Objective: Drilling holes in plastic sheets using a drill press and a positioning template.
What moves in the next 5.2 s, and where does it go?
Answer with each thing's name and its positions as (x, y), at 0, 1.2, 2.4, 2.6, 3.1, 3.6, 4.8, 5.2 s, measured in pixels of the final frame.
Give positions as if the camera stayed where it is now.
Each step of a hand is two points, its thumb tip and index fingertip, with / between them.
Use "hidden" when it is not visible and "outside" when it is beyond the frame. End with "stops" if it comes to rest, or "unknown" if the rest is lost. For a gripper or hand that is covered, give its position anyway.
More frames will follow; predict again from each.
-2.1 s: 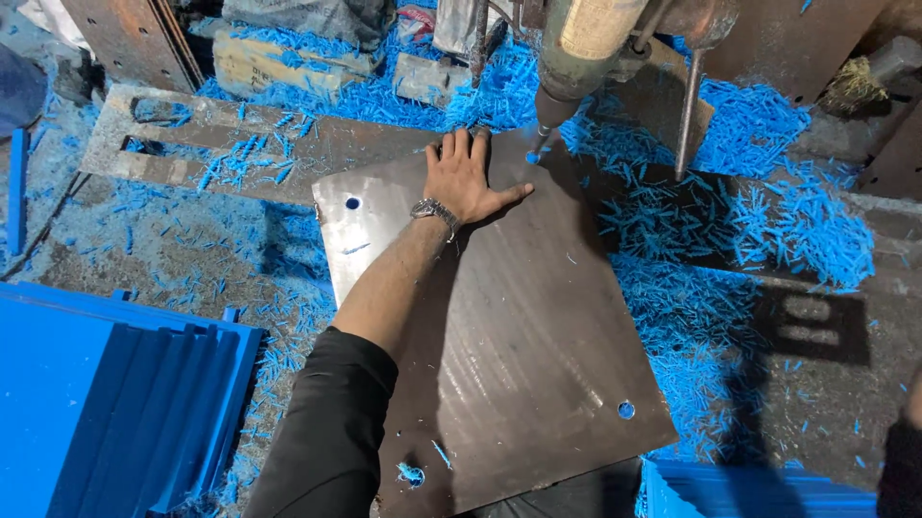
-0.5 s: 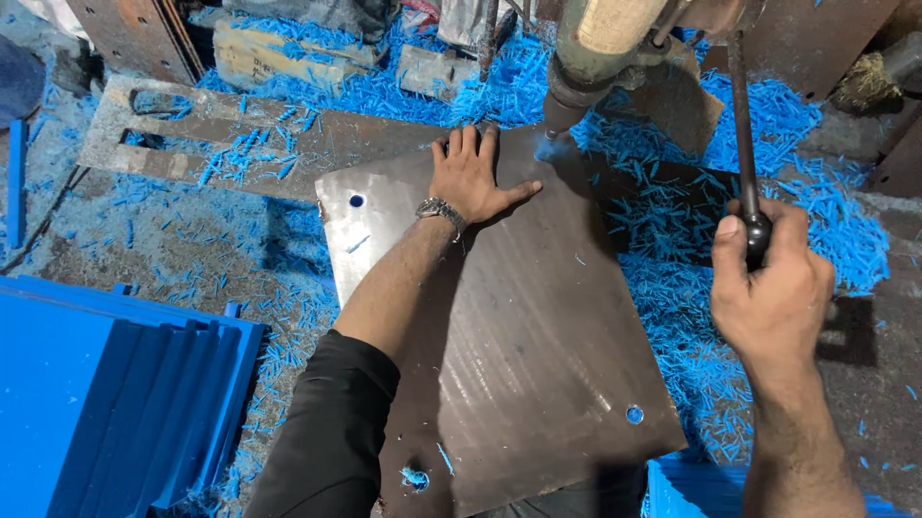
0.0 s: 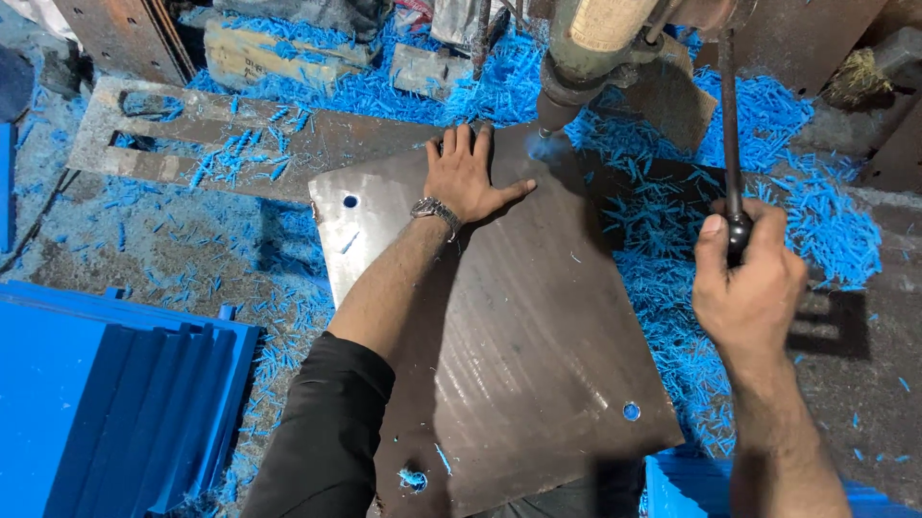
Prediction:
drill press feed lever: (732, 137) (716, 142) (700, 135) (698, 138) (690, 134) (685, 131) (671, 110) (672, 103)
right hand: (716, 224)/(736, 211) (695, 225)/(716, 218) (674, 218)/(691, 216) (668, 218)/(688, 217) (652, 213)/(679, 211) (646, 209)/(670, 207) (631, 169)/(663, 160) (627, 158)/(657, 152)

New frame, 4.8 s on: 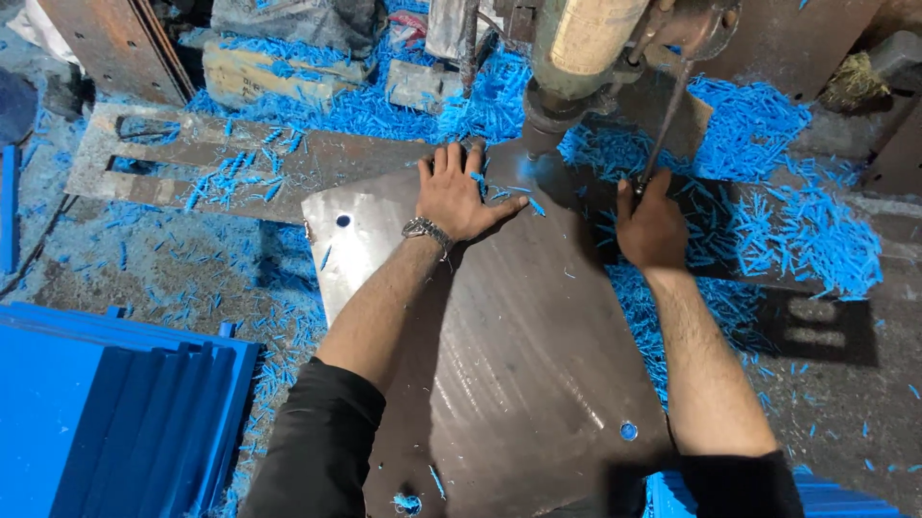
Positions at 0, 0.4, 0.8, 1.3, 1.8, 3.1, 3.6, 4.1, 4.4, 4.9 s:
drill press feed lever: (664, 125) (664, 118) (664, 113) (663, 107) (656, 90) (658, 58) (667, 53) (664, 60) (665, 55) (695, 154)
right hand: (625, 186)/(656, 176) (621, 175)/(650, 168) (621, 163)/(658, 151) (621, 145)/(651, 139) (616, 127)/(662, 112) (624, 96)/(646, 64) (622, 79)/(640, 67) (627, 49)/(635, 53) (654, 58)/(653, 58) (661, 254)/(676, 245)

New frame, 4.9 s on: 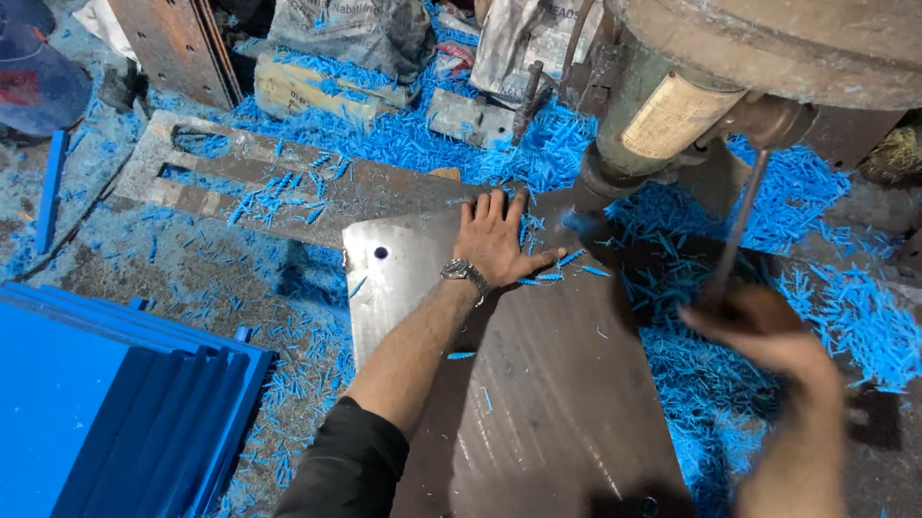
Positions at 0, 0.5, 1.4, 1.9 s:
metal template plate with corner holes: (513, 384) (509, 387) (503, 396) (513, 467)
drill press feed lever: (740, 223) (840, 186) hidden hidden
left hand: (562, 256)/(519, 190) (556, 258)/(517, 197) (376, 288)/(348, 286) (328, 494)/(290, 495)
right hand: (697, 319)/(712, 310) (861, 224)/(844, 209) (716, 481)/(709, 470) (702, 435)/(702, 446)

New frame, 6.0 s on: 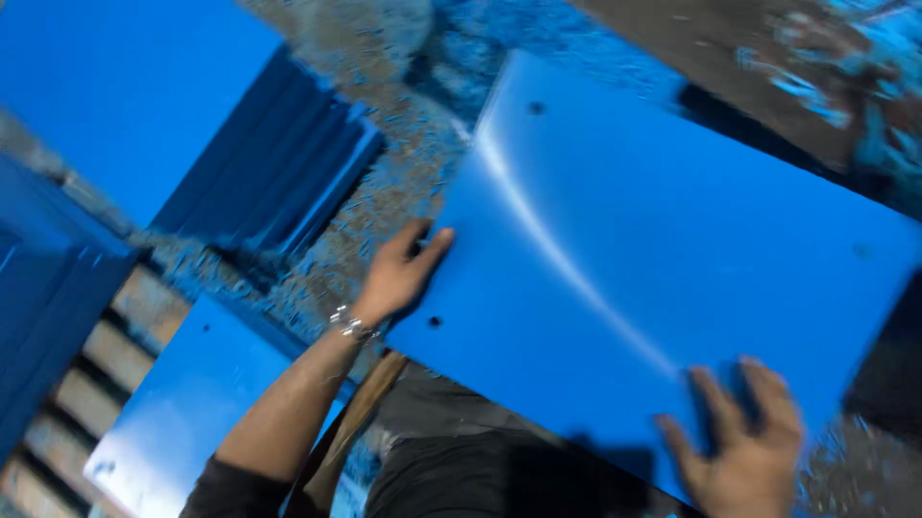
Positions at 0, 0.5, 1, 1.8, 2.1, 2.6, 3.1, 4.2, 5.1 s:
blue plastic sheet with corner holes: (648, 288) (3, 491) (222, 405) (172, 502) (155, 512) (171, 494) (203, 454) (79, 492) (79, 492)
plain blue plastic sheet: (122, 79) (122, 79) (122, 79) (122, 79) (122, 79) (122, 79) (122, 79) (46, 103) (157, 190)
left hand: (447, 239)/(438, 232) (362, 252)/(385, 263) (258, 414)/(283, 411) outside outside (300, 442)/(348, 455) (326, 432)/(362, 436) (186, 214)/(214, 249) (347, 246)/(359, 256)

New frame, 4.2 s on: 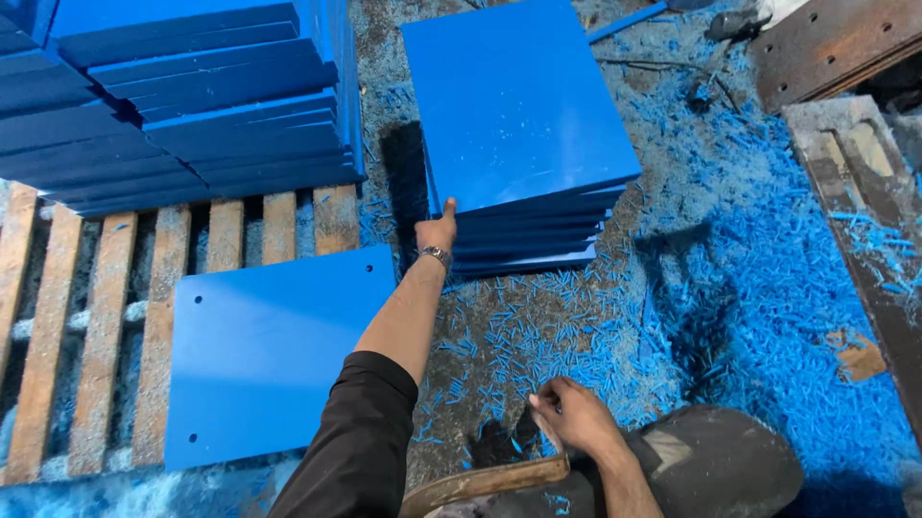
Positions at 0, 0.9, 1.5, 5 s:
plain blue plastic sheet: (511, 104) (521, 220) (572, 295) outside
left hand: (452, 199)/(431, 229) (543, 349)/(533, 357) (358, 258)/(400, 263) outside
right hand: (535, 402)/(547, 400) (577, 282)/(582, 311) (673, 375)/(678, 389) unknown

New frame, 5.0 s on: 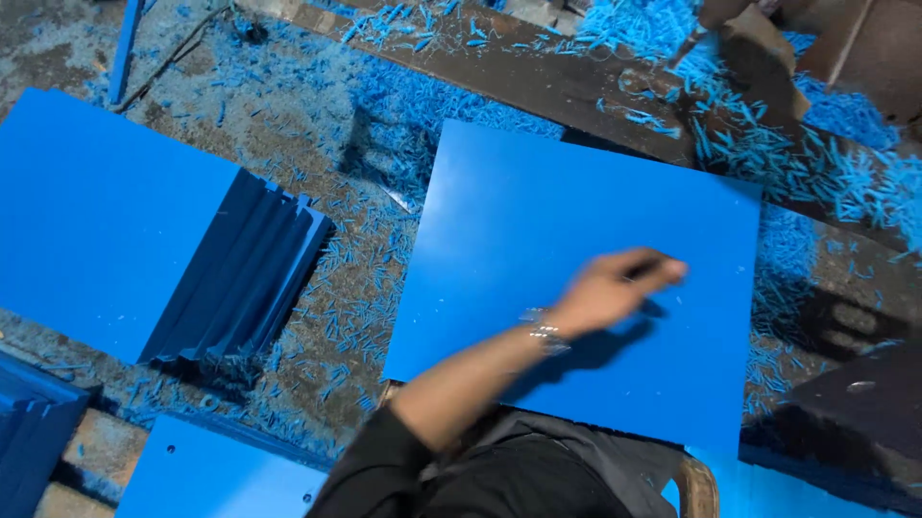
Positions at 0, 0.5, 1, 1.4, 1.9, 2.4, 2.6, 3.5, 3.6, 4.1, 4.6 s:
metal template plate with corner holes: hidden (811, 300) (607, 297) (562, 288) (559, 286) (547, 289) (546, 285) (539, 293) (547, 287) (542, 266) (549, 261)
left hand: (674, 268)/(670, 270) (567, 273)/(573, 284) (383, 263)/(392, 275) (368, 265)/(379, 290) (372, 256)/(376, 271) (385, 258)/(358, 289) (384, 260)/(352, 287) (363, 298)/(340, 312) (361, 296)/(341, 312) (350, 286)/(342, 307) (359, 312)/(334, 275)

